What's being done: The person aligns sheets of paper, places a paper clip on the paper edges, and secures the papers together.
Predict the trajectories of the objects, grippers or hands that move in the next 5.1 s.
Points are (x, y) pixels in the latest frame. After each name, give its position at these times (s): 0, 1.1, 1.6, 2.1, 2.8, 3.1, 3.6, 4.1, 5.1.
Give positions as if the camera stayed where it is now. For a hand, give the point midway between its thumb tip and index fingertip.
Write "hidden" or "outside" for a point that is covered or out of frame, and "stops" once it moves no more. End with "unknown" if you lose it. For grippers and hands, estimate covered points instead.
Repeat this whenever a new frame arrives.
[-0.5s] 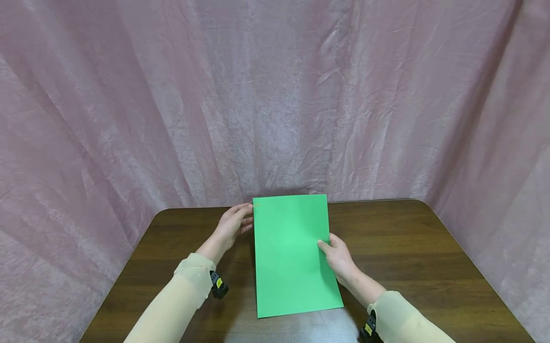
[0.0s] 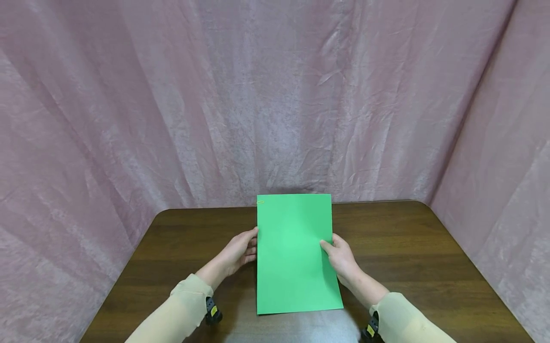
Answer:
left hand: (257, 229) (264, 244) (265, 246) (262, 245) (262, 243) (260, 240) (261, 239) (261, 236) (262, 243)

